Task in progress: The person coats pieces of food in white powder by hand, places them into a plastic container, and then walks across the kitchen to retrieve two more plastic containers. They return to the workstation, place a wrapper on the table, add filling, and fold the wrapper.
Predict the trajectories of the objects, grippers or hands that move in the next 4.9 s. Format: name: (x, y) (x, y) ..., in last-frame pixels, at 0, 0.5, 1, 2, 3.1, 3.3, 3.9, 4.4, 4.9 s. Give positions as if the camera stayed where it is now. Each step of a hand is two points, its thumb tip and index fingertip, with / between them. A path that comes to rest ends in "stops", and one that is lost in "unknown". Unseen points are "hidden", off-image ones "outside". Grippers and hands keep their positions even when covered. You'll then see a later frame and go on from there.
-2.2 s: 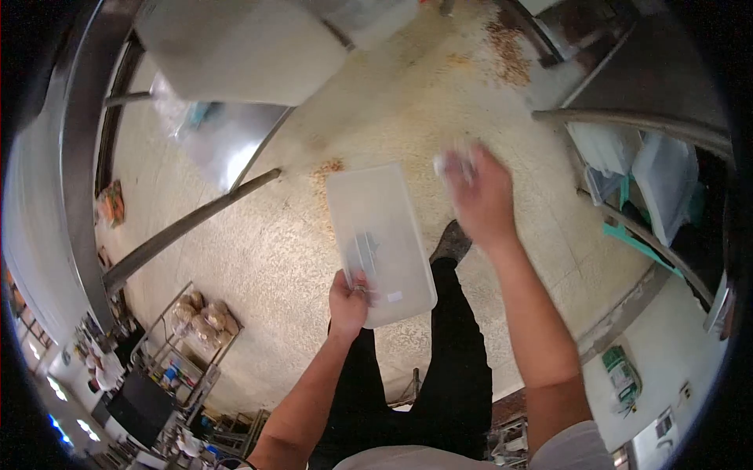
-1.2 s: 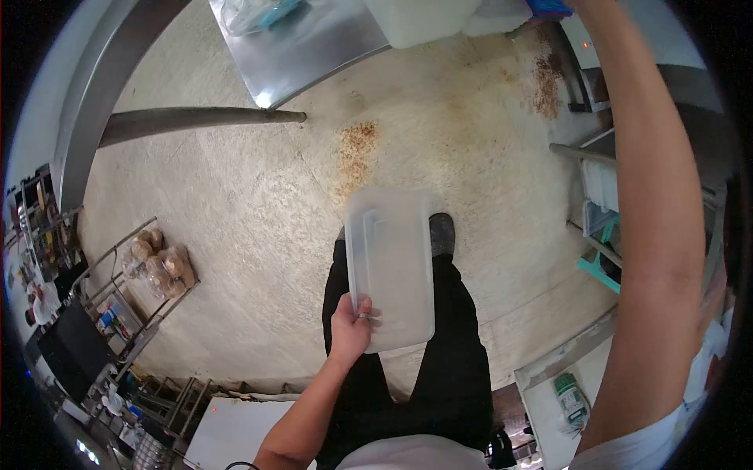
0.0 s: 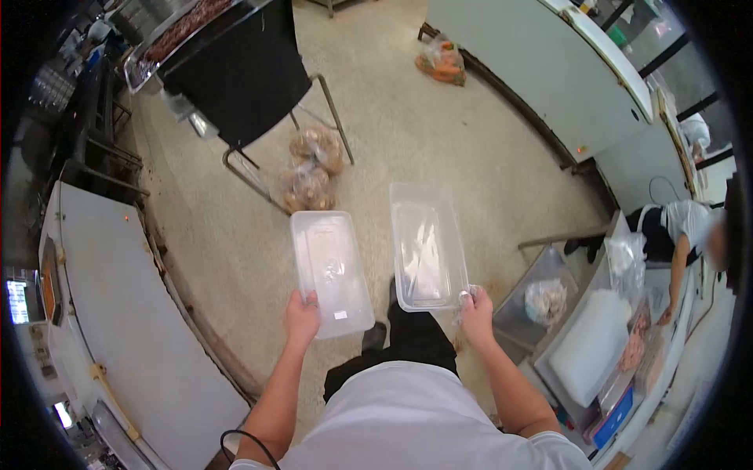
clear plastic lid: (332, 273) (366, 85) (387, 3) outside outside outside outside stops
clear plastic container: (427, 247) (452, 24) outside outside outside outside outside outside outside
left hand: (311, 295)/(310, 292) (348, 100)/(348, 104) (374, 9)/(373, 12) outside outside outside outside stops
right hand: (464, 294)/(462, 294) (457, 65)/(450, 65) outside outside outside outside outside outside outside

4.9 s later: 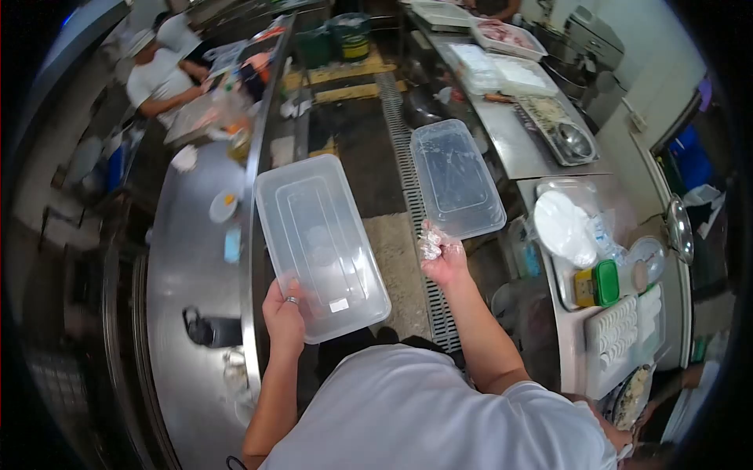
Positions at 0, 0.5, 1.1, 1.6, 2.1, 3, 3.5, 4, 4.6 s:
clear plastic lid: (321, 247) (430, 118) (483, 96) (498, 119) (530, 124) (546, 153) (542, 154) (555, 157) (567, 182)
clear plastic container: (456, 180) (519, 156) (564, 192) (599, 186) (611, 172) (607, 165) stops
left hand: (292, 280)/(300, 274) (404, 121)/(408, 125) (462, 87)/(466, 91) (478, 108)/(481, 113) (512, 111)/(512, 116) (535, 134)/(537, 140) (531, 135)/(537, 135) (542, 147)/(538, 139) (558, 167)/(558, 154)
right hand: (436, 224)/(428, 222) (493, 179)/(488, 177) (520, 212)/(513, 208) (590, 217)/(587, 217) (600, 174)/(603, 173) (543, 168)/(539, 176) (537, 170)/(534, 175) (550, 167)/(551, 175) (555, 196)/(557, 203)

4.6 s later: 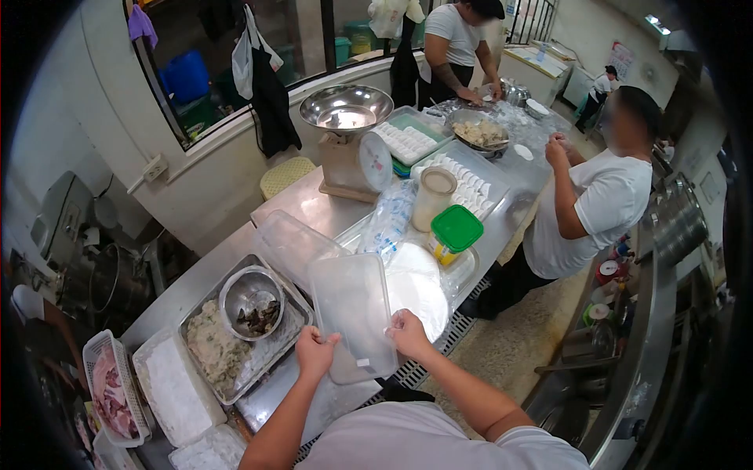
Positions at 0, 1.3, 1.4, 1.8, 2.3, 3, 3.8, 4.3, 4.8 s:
clear plastic lid: (353, 317) (345, 309) (345, 311) (347, 312) (350, 314) (352, 322) (351, 351) (352, 349) (340, 348)
left hand: (338, 337)/(318, 342) (321, 290)/(294, 265) (320, 290)/(293, 262) (322, 290)/(292, 272) (323, 289)/(294, 277) (334, 303)/(321, 286) (366, 339)/(357, 318) (367, 354)/(356, 324) (355, 371)/(342, 322)
right hand: (387, 330)/(393, 323) (384, 326)/(390, 320) (385, 328)/(391, 322) (386, 325)/(391, 318) (386, 321)/(388, 311) (381, 324)/(382, 315) (365, 305)/(368, 312) (379, 329)/(377, 331) (362, 354)/(360, 348)

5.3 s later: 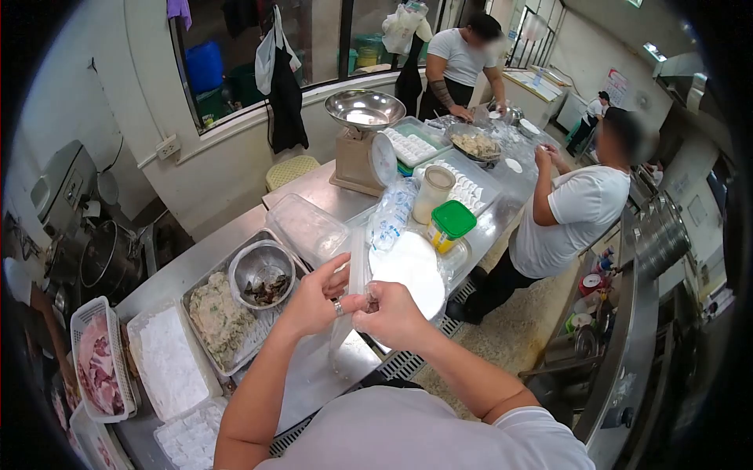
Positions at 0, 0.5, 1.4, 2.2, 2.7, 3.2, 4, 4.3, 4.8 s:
clear plastic lid: (351, 300) (301, 282) (324, 318) (257, 377) (234, 422) (203, 431) stops
clear plastic lid: hidden (374, 272) (372, 235) stops
left hand: (362, 299)/(349, 255) (263, 286)/(268, 264) (262, 321)/(263, 306) (256, 408)/(253, 397) (202, 450)/(197, 436) (159, 454)/(159, 452) (168, 450)/(158, 442) (177, 435)/(160, 421) (177, 436)/(161, 422)
right hand: (357, 318)/(358, 310) (397, 274)/(397, 271) (427, 255)/(418, 245) (295, 342)/(288, 339) (220, 372)/(219, 367) (242, 437)/(246, 429) (238, 436)/(242, 434) (221, 437)/(207, 418) (209, 458)/(189, 420)

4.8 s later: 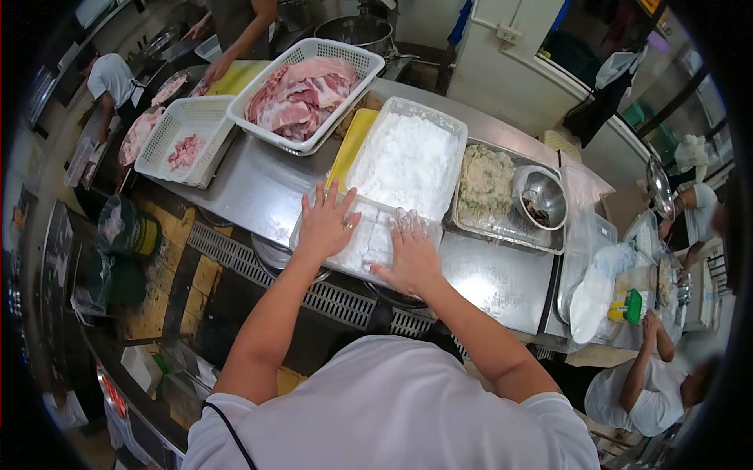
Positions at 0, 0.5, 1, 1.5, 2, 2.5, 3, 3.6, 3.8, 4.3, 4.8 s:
round white wrapper: hidden hidden hidden hidden hidden (596, 306) (595, 305) (592, 304) (592, 306) (533, 287) (498, 271)
right hand: (371, 265)/(396, 220) (371, 264)/(397, 220) (374, 263)/(401, 222) (398, 266)/(415, 242) (529, 311)/(531, 307) (577, 330)/(580, 328) (583, 320)/(586, 315) (580, 316)/(580, 317) (577, 315)/(578, 314) (525, 315)/(525, 311) (516, 301)/(517, 300)

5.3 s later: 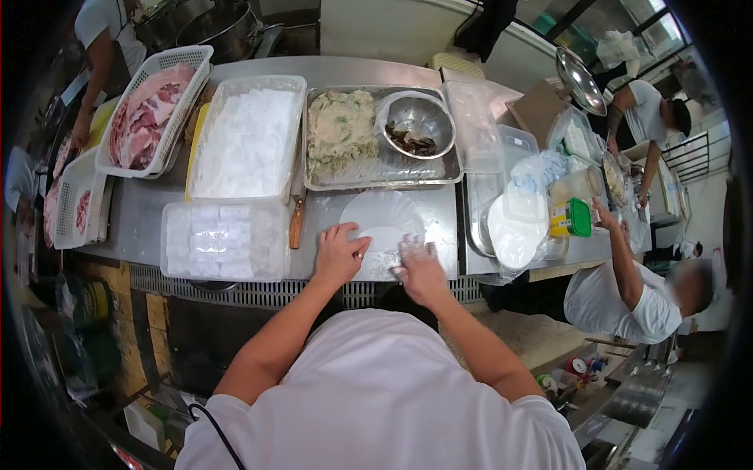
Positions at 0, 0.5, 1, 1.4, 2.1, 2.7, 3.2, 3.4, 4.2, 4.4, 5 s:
portion of filling: hidden hidden hidden hidden (357, 157) (351, 168) (342, 172) (369, 201) (377, 241) stops
right hand: (398, 269)/(404, 244) (367, 170)/(358, 156) (340, 173)/(337, 174) (332, 177)/(329, 177) (354, 146)/(345, 152) (351, 173)/(344, 173) (346, 178)/(339, 179) (367, 201)/(361, 201) (388, 239)/(384, 236) (388, 236)/(382, 231) (398, 247)/(396, 232)

